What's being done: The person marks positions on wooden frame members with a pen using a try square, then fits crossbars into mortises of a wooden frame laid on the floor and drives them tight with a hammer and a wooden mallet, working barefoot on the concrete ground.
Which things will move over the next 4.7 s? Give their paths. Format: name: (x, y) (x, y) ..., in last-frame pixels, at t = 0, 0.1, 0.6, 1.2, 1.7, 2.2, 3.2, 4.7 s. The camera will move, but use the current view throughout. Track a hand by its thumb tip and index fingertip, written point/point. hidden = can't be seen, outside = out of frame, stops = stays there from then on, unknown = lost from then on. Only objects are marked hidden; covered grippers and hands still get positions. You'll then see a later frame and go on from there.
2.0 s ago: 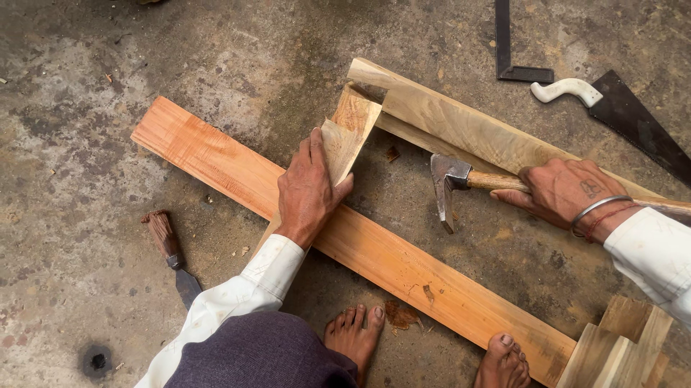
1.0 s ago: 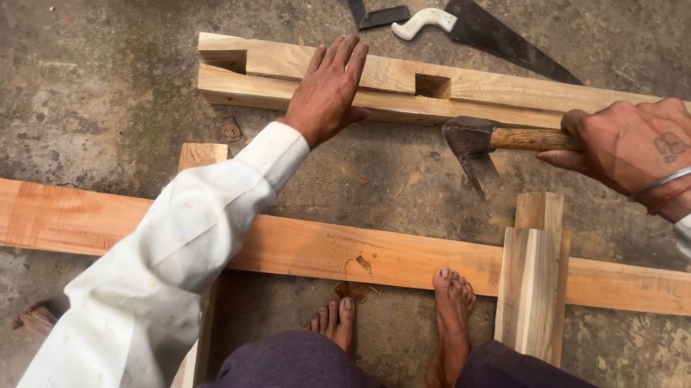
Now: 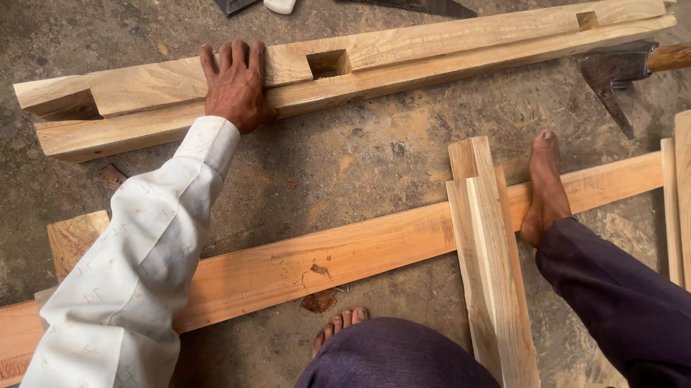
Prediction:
adze-style hammer with wooden handle: (664, 58) (636, 58) outside outside outside outside outside outside
long wooden beam with mortises: (351, 69) (348, 69) (346, 87) (344, 102) (326, 87) (309, 93) (305, 74) (346, 57)
pale-edged wooden crossbar with tenon: (494, 291) (494, 291) (494, 291) (494, 291) (494, 291) (494, 291) (468, 363) (452, 386)
left hand: (278, 119)/(258, 38) (276, 126)/(255, 44) (327, 133)/(315, 57) (314, 125)/(302, 63) (316, 112)/(309, 88) (297, 116)/(294, 102) (441, 164)/(409, 176) (425, 273)/(376, 307)
right hand: (521, 144)/(529, 158) (502, 133)/(507, 149) (486, 166)/(482, 175) (470, 140)/(468, 130) (472, 58)/(474, 47) outside (368, 72)/(343, 27) (340, 187)/(332, 178)

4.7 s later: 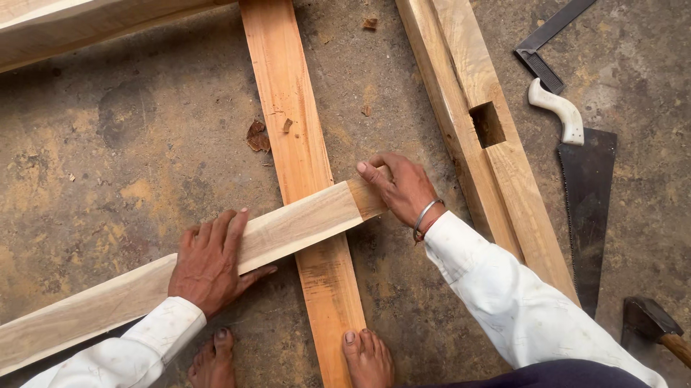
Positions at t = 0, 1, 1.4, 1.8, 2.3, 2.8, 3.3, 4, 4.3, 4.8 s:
long wooden beam with mortises: (497, 162) (497, 162) (493, 171) (492, 175) (462, 192) (465, 222) (475, 262) (482, 215) (488, 226) (470, 220)
pale-edged wooden crossbar with tenon: (151, 286) (169, 227) (180, 226) (177, 226) (193, 225) (197, 218) stops
left hand: (275, 268)/(244, 205) (286, 232)/(269, 178) (371, 222)/(365, 154) (381, 219)/(371, 160) (376, 219)/(362, 158) (439, 237)/(477, 186) (435, 249)/(496, 221) (471, 272)/(533, 261) (517, 265)/(545, 259) (471, 279)/(509, 278)
right hand: (364, 165)/(374, 171) (423, 141)/(414, 158) (497, 233)/(548, 209) (499, 236)/(540, 226) (479, 261)/(519, 238) (495, 320)/(540, 310) (484, 316)/(532, 307) (508, 355)/(553, 347) (517, 379)/(523, 351) (498, 377)/(541, 363)

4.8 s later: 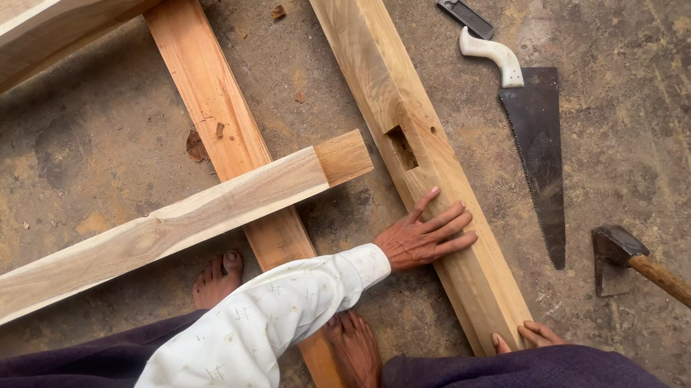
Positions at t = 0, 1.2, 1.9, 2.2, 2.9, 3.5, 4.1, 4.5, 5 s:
adze-style hammer with wooden handle: (661, 277) (661, 277) (661, 277) (661, 277) (661, 277) (653, 270) (647, 264) (644, 268) (543, 246)
long wooden beam with mortises: (437, 183) (403, 171) (412, 176) (407, 164) (387, 163) (382, 168) stops
pale-edged wooden crossbar with tenon: (151, 237) (155, 245) (158, 244) (168, 246) (165, 244) (144, 231) (139, 235) (160, 235) (165, 233)
left hand: (442, 242)/(476, 233) (294, 225)/(290, 155) (303, 225)/(295, 156) (313, 224)/(305, 157) (318, 219)/(306, 154) (296, 208)/(282, 146) (311, 213)/(288, 142) (320, 202)/(286, 148) (322, 199)/(288, 146)
right hand: (492, 330)/(531, 309) (410, 225)/(450, 171) (425, 228)/(470, 172) (425, 218)/(472, 157) (406, 215)/(448, 161) (505, 186)/(511, 180) (623, 263)/(627, 275) (629, 250)/(622, 268) (549, 264)/(563, 253)

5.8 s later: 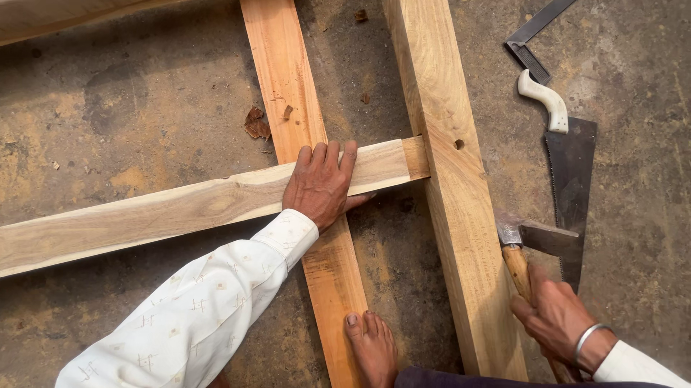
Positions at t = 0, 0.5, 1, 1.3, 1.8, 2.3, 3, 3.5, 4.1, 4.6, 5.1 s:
adze-style hammer with wooden handle: (526, 280) (536, 265) (525, 259) (606, 248) (596, 244) (558, 254) (573, 243) (594, 245) (582, 236) (610, 233) (550, 254)
left hand: (367, 199)/(348, 144) (382, 193)/(363, 138) (380, 194)/(362, 139) (379, 195)/(359, 141) (373, 195)/(352, 140) (368, 192)/(346, 140) (361, 202)/(349, 141) (361, 200)/(349, 143) (372, 200)/(360, 142) (371, 197)/(361, 139) (368, 195)/(356, 138)
right hand: (516, 288)/(532, 271) (527, 278)/(536, 251) (513, 267)/(524, 233) (595, 266)/(607, 236) (590, 265)/(597, 243) (562, 280)/(571, 250) (564, 223)/(550, 249) (571, 237)/(561, 268) (584, 217)/(571, 239) (566, 236)/(565, 267) (553, 243)/(555, 273)

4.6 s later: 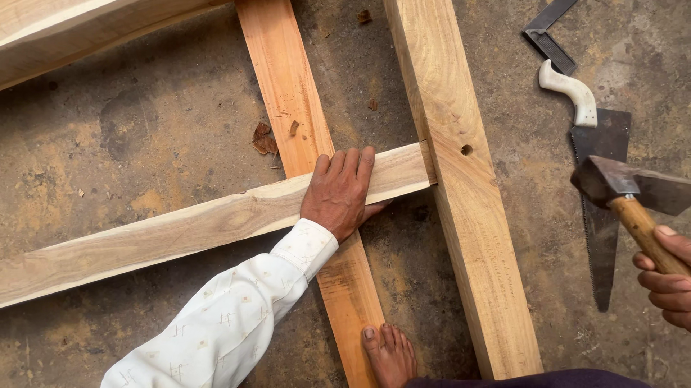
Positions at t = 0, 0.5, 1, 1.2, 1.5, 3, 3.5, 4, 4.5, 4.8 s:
adze-style hammer with wooden handle: (646, 235) (578, 257) (549, 256) (573, 245) (683, 117) (533, 126) (518, 138) (501, 150) (505, 161) (553, 164)
pale-edged wooden crossbar with tenon: (211, 225) (207, 222) (203, 222) (201, 221) (202, 223) (199, 218) (202, 216) stops
left hand: (383, 205)/(369, 148) (379, 203)/(364, 146) (375, 204)/(358, 145) (376, 203)/(357, 145) (375, 205)/(358, 146) (377, 200)/(361, 141) (376, 199)/(361, 139) (374, 200)/(361, 142) (372, 199)/(358, 142) (376, 191)/(357, 136)
right hand: (596, 238)/(594, 271) (581, 245)/(584, 277) (532, 242)/(543, 281) (584, 230)/(585, 260) outside/(668, 137) (513, 104)/(519, 123) (490, 110)/(497, 125) (469, 118)/(479, 133) (482, 126)/(484, 139) (550, 158)/(552, 173)

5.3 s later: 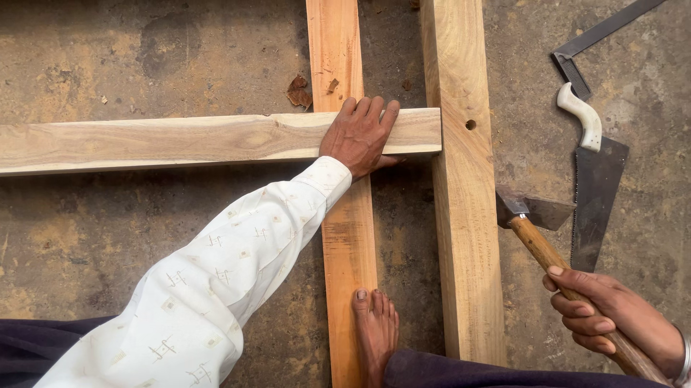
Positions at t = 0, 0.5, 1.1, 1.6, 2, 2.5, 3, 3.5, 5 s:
adze-style hammer with wooden handle: (561, 275) (566, 278) (586, 283) (551, 282) (531, 275) (569, 264) (556, 285) (556, 285) hidden
long wooden beam with mortises: (466, 162) (466, 162) (466, 162) (466, 162) (466, 162) (466, 162) (456, 168) (464, 157) (515, 103)
pale-edged wooden crossbar with tenon: (221, 140) (221, 141) (226, 144) (227, 146) (227, 144) (228, 145) (223, 147) (217, 145) (452, 250)
left hand: (394, 162)/(390, 102) (397, 163)/(391, 104) (394, 164)/(388, 106) (393, 166)/(388, 108) (392, 166)/(387, 106) (421, 163)/(422, 103) (417, 174)/(407, 130) (396, 158)/(364, 143) (396, 249)/(403, 239)
right hand: (558, 269)/(553, 291) (563, 274)/(565, 295) (576, 295)/(575, 307) (540, 297)/(551, 314) (530, 291)/(544, 310) (571, 253)/(540, 261) (496, 286)/(482, 289) (471, 200)/(490, 188) (366, 232)/(371, 217)

